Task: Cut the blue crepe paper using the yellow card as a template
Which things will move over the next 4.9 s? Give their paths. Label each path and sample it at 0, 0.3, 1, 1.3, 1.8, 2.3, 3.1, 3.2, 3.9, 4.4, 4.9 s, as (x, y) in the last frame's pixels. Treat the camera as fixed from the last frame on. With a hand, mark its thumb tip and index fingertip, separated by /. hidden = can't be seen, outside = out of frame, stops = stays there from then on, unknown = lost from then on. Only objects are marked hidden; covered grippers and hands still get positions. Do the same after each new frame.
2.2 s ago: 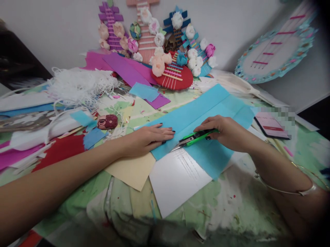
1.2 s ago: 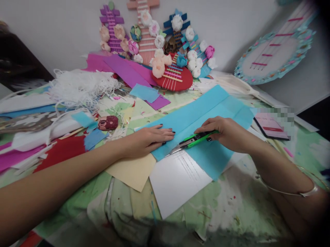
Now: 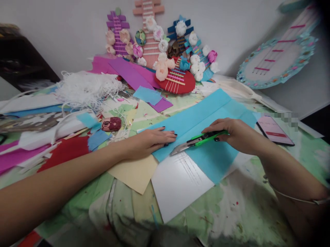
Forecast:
green utility knife: (202, 139) (207, 135) (210, 132) (207, 136) (199, 142) (195, 144) (193, 145) (193, 145) (193, 146) (196, 145) (192, 148)
right hand: (219, 137)/(201, 134) (223, 134)/(207, 130) (226, 133)/(210, 128) (223, 134)/(207, 130) (215, 139)/(197, 137) (212, 140)/(194, 138) (208, 142)/(189, 140) (207, 143)/(189, 140) (208, 143)/(189, 141) (212, 141)/(193, 139) (208, 143)/(189, 143)

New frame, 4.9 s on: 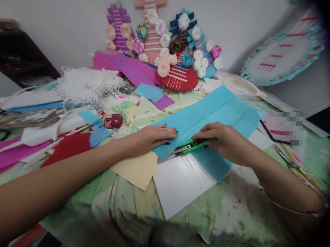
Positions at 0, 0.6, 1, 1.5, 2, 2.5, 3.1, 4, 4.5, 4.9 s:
green utility knife: (194, 145) (192, 149) (194, 143) (193, 126) (190, 126) (190, 127) (193, 123) (196, 119) stops
small cut blue crepe paper piece: hidden hidden hidden hidden hidden hidden (150, 106) (151, 95) stops
left hand: (168, 142)/(179, 140) (169, 142)/(180, 140) (159, 125)/(164, 118) (155, 125)/(154, 121) (153, 122)/(154, 120) (149, 114)/(151, 116) (139, 97)/(142, 96) (143, 88)/(140, 87) (144, 88)/(140, 88) (142, 84)/(138, 82)
right hand: (211, 141)/(191, 140) (212, 143)/(190, 142) (213, 138)/(195, 135) (209, 131)/(198, 122) (208, 131)/(196, 122) (204, 131)/(198, 122) (206, 125)/(200, 122) (208, 124)/(203, 120) stops

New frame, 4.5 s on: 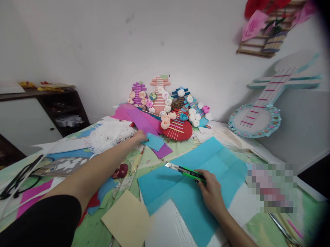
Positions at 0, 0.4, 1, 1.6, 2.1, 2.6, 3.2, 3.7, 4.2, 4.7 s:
green utility knife: (188, 173) (189, 173) (221, 160) (221, 165) (222, 170) (218, 174) (208, 176) (215, 178) (202, 187) (198, 188)
large blue crepe paper sheet: (192, 187) (192, 187) (197, 185) (194, 178) (187, 176) stops
yellow card: (127, 220) (127, 220) (127, 220) (127, 220) (127, 220) (133, 215) (169, 213) (178, 208) (184, 212) (184, 208)
left hand: (149, 137)/(146, 136) (148, 134)/(145, 132) (157, 171)/(154, 166) (158, 167)/(156, 162) (148, 166)/(149, 160) outside/(136, 223) (152, 242)/(166, 229) (169, 222)/(175, 212) (171, 230)/(180, 217) (173, 229)/(174, 217)
right hand: (199, 180)/(194, 173) (200, 179)/(195, 173) (218, 171)/(220, 169) unknown

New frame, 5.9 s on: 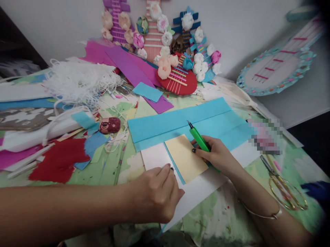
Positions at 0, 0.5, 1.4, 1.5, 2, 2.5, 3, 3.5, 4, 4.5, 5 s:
left hand: (183, 190)/(176, 182) (178, 178)/(178, 163) (183, 181)/(180, 166) (182, 181)/(179, 163) (180, 180)/(178, 161) (180, 180)/(178, 157) (179, 179)/(177, 159) (179, 180)/(176, 159) (180, 180)/(176, 162) (176, 178)/(176, 155) (176, 178)/(176, 156)
right hand: (194, 151)/(191, 145) (194, 151)/(191, 146) (191, 152)/(190, 147) (191, 152)/(190, 148) (192, 152)/(195, 153) (192, 149)/(192, 151) stops

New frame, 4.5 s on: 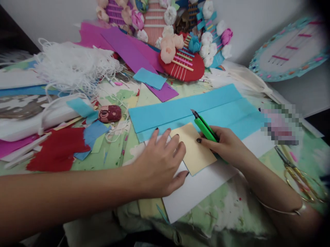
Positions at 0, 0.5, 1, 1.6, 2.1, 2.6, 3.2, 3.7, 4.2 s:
left hand: (183, 169)/(182, 145) (183, 169)/(182, 145) (184, 169)/(182, 145) (184, 169)/(182, 145) (187, 172)/(183, 154) (184, 169)/(180, 153) (184, 170)/(188, 150) stops

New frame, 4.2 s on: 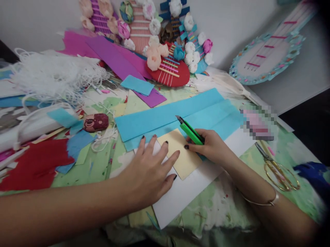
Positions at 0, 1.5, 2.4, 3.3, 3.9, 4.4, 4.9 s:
green utility knife: (192, 134) (206, 135) (241, 124) (222, 137) (220, 139) (218, 141) (217, 142)
left hand: (173, 174)/(178, 153) (189, 169)/(177, 142) (188, 169)/(177, 142) (187, 165)/(180, 140) (187, 165)/(181, 142) stops
right hand: (187, 145)/(188, 143) (199, 130)/(198, 133) (233, 115)/(223, 103) (193, 130)/(190, 120) (189, 133)/(186, 126) (190, 137)/(185, 125) (190, 138)/(184, 126)

